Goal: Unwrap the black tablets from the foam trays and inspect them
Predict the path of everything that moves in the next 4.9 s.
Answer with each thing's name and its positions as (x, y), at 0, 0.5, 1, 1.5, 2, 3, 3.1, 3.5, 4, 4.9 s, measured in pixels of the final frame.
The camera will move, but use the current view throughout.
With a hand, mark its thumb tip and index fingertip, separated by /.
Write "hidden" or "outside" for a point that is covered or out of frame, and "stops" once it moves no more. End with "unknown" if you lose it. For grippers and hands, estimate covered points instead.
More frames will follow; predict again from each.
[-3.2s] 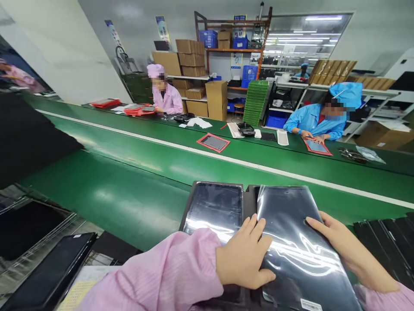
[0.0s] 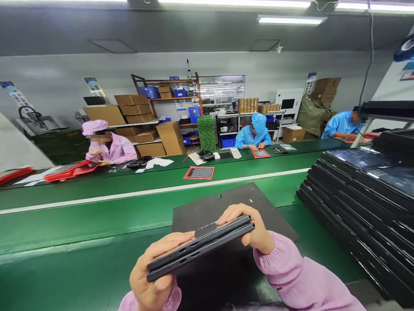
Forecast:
black tablet: (202, 253) (217, 234) (209, 225) (205, 228) (208, 230) (214, 238) (214, 238) (213, 243) (217, 246) (210, 213)
black tablet: (199, 243) (232, 225) (212, 221) (208, 222) (210, 224) (215, 232) (215, 232) (215, 237) (219, 242) (215, 211)
clear plastic film: hidden (214, 235) hidden hidden hidden (209, 244) (209, 245) (210, 249) (212, 253) hidden
left hand: (163, 289)/(179, 249) (186, 188)/(193, 193) (196, 187)/(196, 183) (195, 188)/(195, 184) (197, 188)/(197, 182) (199, 193)/(198, 181) (200, 193)/(199, 181) (200, 198)/(199, 181) (204, 209)/(197, 189) (193, 169)/(200, 159)
right hand: (246, 247)/(229, 225) (217, 221)/(204, 194) (199, 190)/(203, 189) (197, 190)/(197, 188) (198, 189)/(199, 187) (199, 192)/(199, 186) (200, 192)/(200, 186) (200, 197)/(198, 186) (207, 208)/(207, 184) (203, 173)/(194, 169)

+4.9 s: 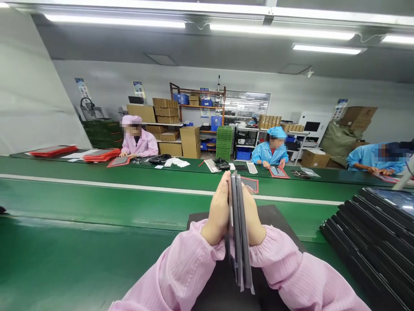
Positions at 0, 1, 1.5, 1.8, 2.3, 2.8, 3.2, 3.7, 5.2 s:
black tablet: (235, 232) (236, 196) (243, 209) (238, 200) (241, 225) (237, 231) (237, 228) (236, 237) (223, 238)
black tablet: (244, 232) (245, 193) (253, 208) (250, 201) (249, 224) (243, 229) (244, 226) (246, 231) (226, 232)
clear plastic film: hidden (233, 198) (239, 210) (236, 202) hidden hidden hidden hidden hidden
left hand: (225, 179)/(232, 171) (223, 168)/(227, 164) (227, 179)/(224, 170) (236, 209)/(236, 196) (229, 180)/(230, 172) (222, 177)/(228, 170) (222, 177)/(226, 171) (233, 183)/(237, 184) (215, 260)/(218, 249)

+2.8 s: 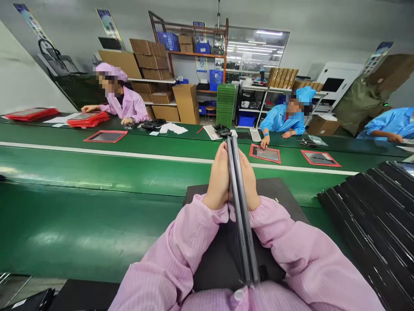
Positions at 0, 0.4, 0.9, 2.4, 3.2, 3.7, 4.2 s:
black tablet: (238, 212) (239, 208) (237, 221) (222, 218) (209, 221) (218, 224) (219, 220)
black tablet: (246, 212) (247, 207) (250, 217) (225, 212) (281, 208) (270, 209) (270, 209)
left hand: (222, 149)/(230, 140) (221, 148)/(227, 141) (235, 157)/(240, 157) (212, 243)/(217, 227) (192, 238)/(189, 229) (204, 248)/(205, 223) (198, 246)/(200, 221)
right hand: (234, 154)/(229, 146) (233, 154)/(227, 146) (262, 192)/(242, 192) (243, 228)/(244, 230) (271, 213)/(263, 210) (232, 214)/(243, 226) (248, 214)/(246, 234)

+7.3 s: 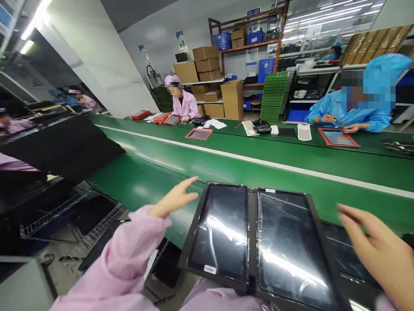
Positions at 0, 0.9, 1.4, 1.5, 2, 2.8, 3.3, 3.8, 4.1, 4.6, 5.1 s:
black foam tray: (252, 240) (251, 227) (254, 241) (257, 243) (251, 238) (248, 225) (248, 237) stops
clear plastic film: (221, 231) (209, 248) (220, 224) (221, 208) (217, 231) (220, 208) stops
clear plastic film: (292, 246) (292, 246) (292, 246) (292, 246) (292, 246) (283, 237) (321, 223) (381, 200) (350, 267) (294, 248) (294, 253)
left hand: (200, 192)/(202, 177) (200, 228)/(198, 235) (211, 192)/(206, 179) (211, 192)/(206, 179) (209, 191)/(203, 177) (272, 290)/(265, 288) unknown

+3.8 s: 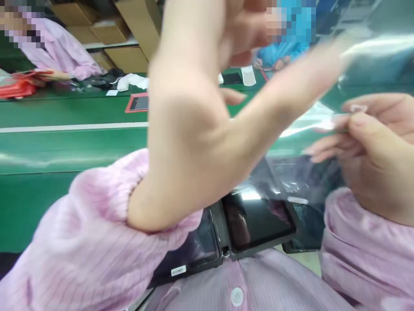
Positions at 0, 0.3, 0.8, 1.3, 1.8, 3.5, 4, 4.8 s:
clear plastic film: (188, 246) (188, 246) (188, 246) (188, 246) (188, 246) hidden (144, 244) (142, 240)
clear plastic film: (323, 130) (298, 197) (256, 199) (257, 201) (256, 203) hidden hidden hidden
right hand: (340, 117)/(340, 110) (288, 166)/(286, 168) (261, 176)/(262, 162) (262, 169)/(252, 162) (262, 171)/(253, 164) unknown

